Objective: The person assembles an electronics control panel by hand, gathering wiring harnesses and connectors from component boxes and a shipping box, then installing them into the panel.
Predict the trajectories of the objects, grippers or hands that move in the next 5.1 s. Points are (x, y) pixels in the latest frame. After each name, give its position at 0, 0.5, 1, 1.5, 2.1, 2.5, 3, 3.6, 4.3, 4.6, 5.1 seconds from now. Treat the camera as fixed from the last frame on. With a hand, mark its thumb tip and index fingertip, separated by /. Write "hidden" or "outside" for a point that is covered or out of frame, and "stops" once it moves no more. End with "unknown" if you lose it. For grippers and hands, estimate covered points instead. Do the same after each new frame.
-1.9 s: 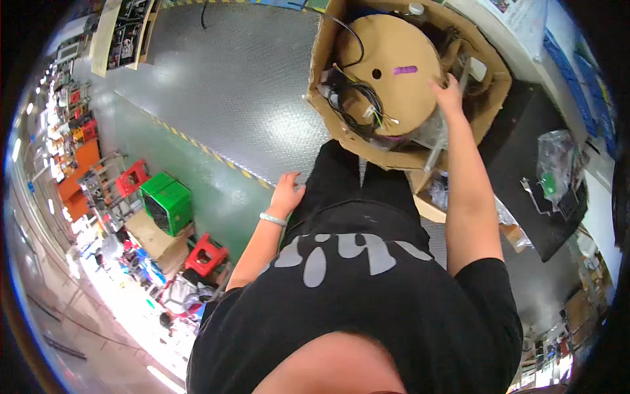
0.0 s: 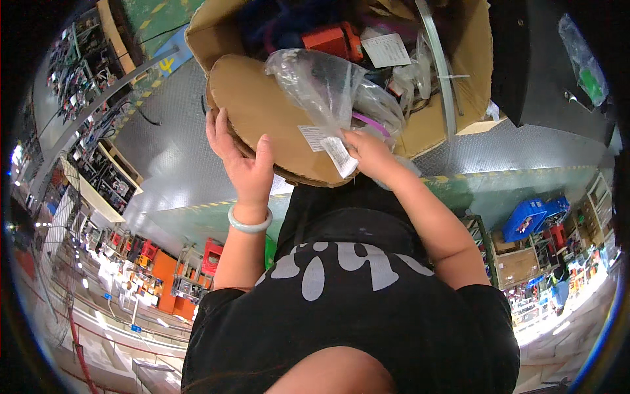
round cardboard reel: (276, 120) (275, 121) (275, 122) (273, 120) (279, 115) (287, 122) (276, 116) (425, 70) (460, 54) stops
large clear plastic bag: (325, 91) (307, 110) (307, 104) (292, 116) (300, 125) (289, 129) (296, 114) (511, 138) (564, 119) (564, 140) (564, 140)
clear bag of black parts: (372, 79) (372, 79) (372, 79) (353, 86) (362, 107) (430, 124) (413, 101) hidden hidden hidden hidden
black cable bundle with white label: (332, 94) (332, 94) (332, 94) (332, 94) (332, 94) (332, 94) (332, 94) (332, 94) (347, 91) (337, 94) (362, 130)
right hand: (349, 150)/(338, 129) (340, 174)/(324, 166) (323, 147)/(305, 131) (346, 91)/(354, 65) (378, 154)/(376, 148) (452, 147)/(446, 136) (324, 196)/(336, 124) (466, 137)/(472, 109) (521, 109)/(555, 98) (333, 82)/(332, 45) (388, 138)/(378, 126)

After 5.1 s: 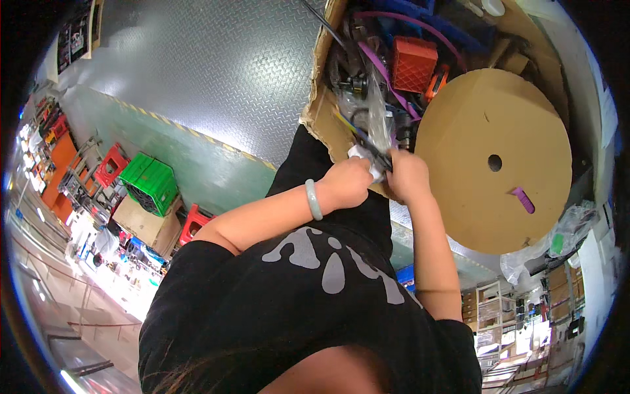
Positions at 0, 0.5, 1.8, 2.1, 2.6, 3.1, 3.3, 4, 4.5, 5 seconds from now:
round cardboard reel: (494, 162) (494, 162) (486, 147) (472, 122) (461, 117) (472, 123) stops
large clear plastic bag: (522, 262) (522, 262) (535, 205) (529, 198) (494, 193) (475, 196) stops
black cable bundle with white label: (368, 143) (386, 196) (381, 120) (379, 114) (355, 120) stops
black drawer with yellow envelope: hidden hidden hidden hidden (509, 241) (510, 255) (512, 243) (509, 250) (495, 253) (492, 250)
left hand: (363, 184)/(360, 183) (370, 214)/(375, 207) (364, 173)/(390, 149) (349, 184)/(370, 158) (354, 156)/(381, 134) (299, 159)/(315, 134) (285, 185)/(294, 162) (309, 211)/(310, 191) (340, 209)/(348, 190) (378, 224)/(388, 206)
right hand: (394, 170)/(392, 154) (406, 236)/(406, 220) (507, 197)/(516, 191) (481, 190)/(473, 178) (481, 193)/(493, 186) (504, 227)/(506, 222) (515, 221)/(517, 215) (507, 231)/(506, 223) (476, 241)/(478, 234) (471, 234)/(468, 225)

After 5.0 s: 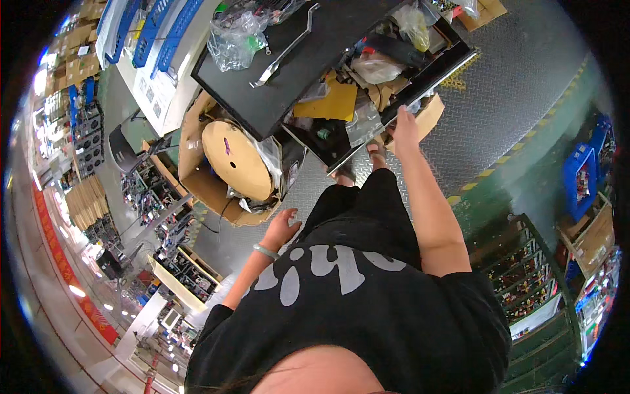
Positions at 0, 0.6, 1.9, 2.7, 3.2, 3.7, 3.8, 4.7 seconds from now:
black drawer with yellow envelope: (379, 89) (345, 69) (353, 49) stops
black drawer with loose wires and parts: hidden (383, 98) (383, 98) (376, 96) (389, 81) (389, 81) (389, 81) (383, 82)
crumpled clear plastic bag: hidden (378, 85) (328, 111) (331, 118) (379, 101) (364, 107) (365, 107) (358, 95)
small bag of white connectors: hidden (413, 75) (413, 75) (413, 75) (413, 75) (403, 66) (402, 70) (397, 80)
left hand: (301, 223)/(296, 209) (304, 125)/(287, 88) (326, 129)/(328, 127) (317, 138)/(324, 128) (353, 116)/(363, 96) (346, 134)/(355, 106) (348, 138)/(362, 113) (343, 122)/(353, 106)
right hand: (393, 111)/(395, 110) (353, 77)/(348, 79) (319, 168)/(324, 163) (371, 152)/(371, 152) (400, 123)/(413, 114) (395, 83)/(404, 73) (394, 89)/(401, 80) (363, 127)/(389, 121)

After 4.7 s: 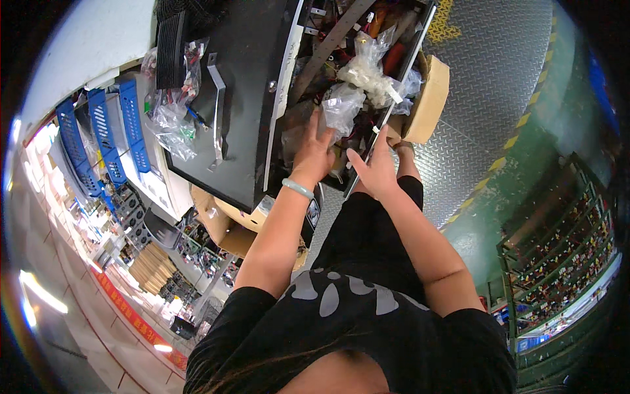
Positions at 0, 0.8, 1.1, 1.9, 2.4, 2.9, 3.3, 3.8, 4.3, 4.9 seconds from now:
black drawer with loose wires and parts: (349, 89) (298, 87) (299, 119) stops
black drawer with bagged harnesses: hidden (331, 82) (326, 86) (355, 105) (376, 104) (381, 97) stops
clear bag of red and white harnesses: hidden (345, 57) (345, 57) (345, 57) (345, 57) (392, 74) (398, 103) (391, 128) (399, 141) (357, 215)
left hand: (332, 151)/(335, 127) (274, 79)/(255, 51) (267, 81)/(252, 53) (270, 79)/(258, 52) (271, 78)/(259, 52) (273, 78)/(255, 48) (280, 87)/(261, 58) (406, 151)/(413, 150) (396, 163)/(402, 162) (360, 210)/(366, 207)
right hand: (352, 151)/(384, 126) (297, 134)/(309, 94) (336, 100)/(343, 89) (382, 101)/(389, 98) (411, 110)/(415, 105) (400, 101)/(395, 78) (425, 159)/(427, 149) (403, 215)/(403, 206) (414, 151)/(423, 144) (378, 134)/(378, 105)

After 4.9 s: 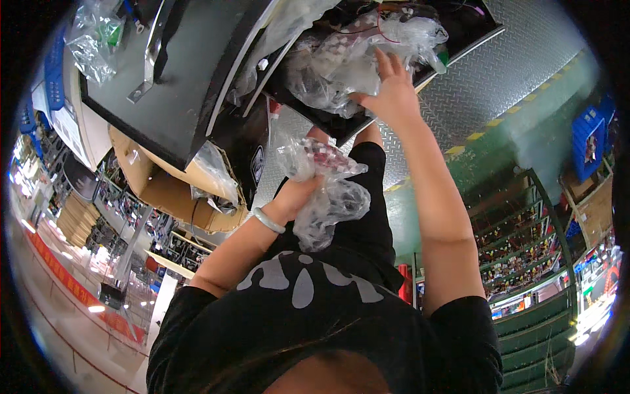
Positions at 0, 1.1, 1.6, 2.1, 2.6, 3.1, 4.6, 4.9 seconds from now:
clear bag of red and white harnesses: (323, 182) (320, 158) (319, 159) (312, 159) (353, 140) (386, 34) hidden hidden
clear bag of purple and black harnesses: (413, 41) (406, 46) (419, 54) (468, 82) (458, 140) (424, 134) (331, 103) (236, 199)
left hand: (324, 173)/(328, 170) (327, 173)/(334, 167) (327, 176)/(332, 172) (319, 192)/(316, 172) (355, 174)/(360, 151) (370, 57)/(346, 36) (313, 176)/(299, 142) (220, 243)/(205, 175)
right hand: (371, 88)/(383, 54) (404, 86)/(411, 66) (436, 92)/(443, 78) (504, 113)/(494, 90) (494, 159)/(487, 154) (462, 137)/(457, 134) (345, 71)/(345, 65) (293, 203)/(166, 188)

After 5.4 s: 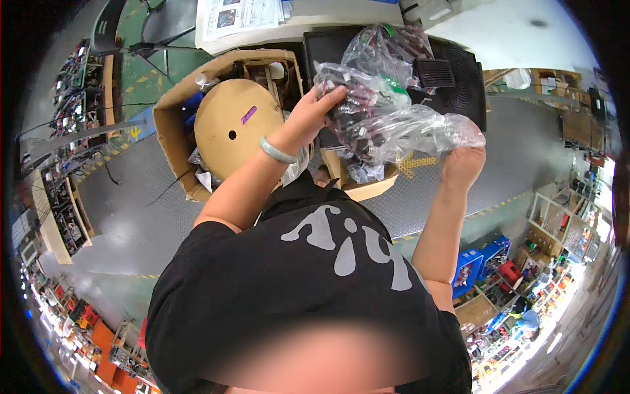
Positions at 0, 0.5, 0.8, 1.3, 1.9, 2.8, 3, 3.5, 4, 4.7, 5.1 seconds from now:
clear bag of purple and black harnesses: (384, 118) (339, 92) (332, 94) (335, 92) (346, 83) (346, 92) (342, 90) (343, 84) stops
purple wire harness with connectors: hidden hidden hidden hidden hidden hidden hidden (362, 95) (362, 85) (359, 90) (350, 101)
left hand: (345, 90)/(351, 85) (353, 128)/(357, 107) (334, 103)/(330, 93) (323, 93)/(329, 80) (324, 94)/(332, 71) (346, 90)/(358, 83) (325, 89)/(339, 57) (341, 105)/(344, 86) (363, 72)/(356, 71) (327, 75)/(338, 73) (341, 92)/(342, 91)
right hand: (461, 124)/(457, 117) (380, 127)/(371, 113) (364, 124)/(365, 106) (351, 95)/(357, 83) (340, 103)/(345, 78) (368, 67)/(368, 47) (366, 84)/(360, 68) (366, 93)/(367, 88) (368, 82)/(363, 82) (377, 86)/(373, 88) (363, 100)/(362, 99)

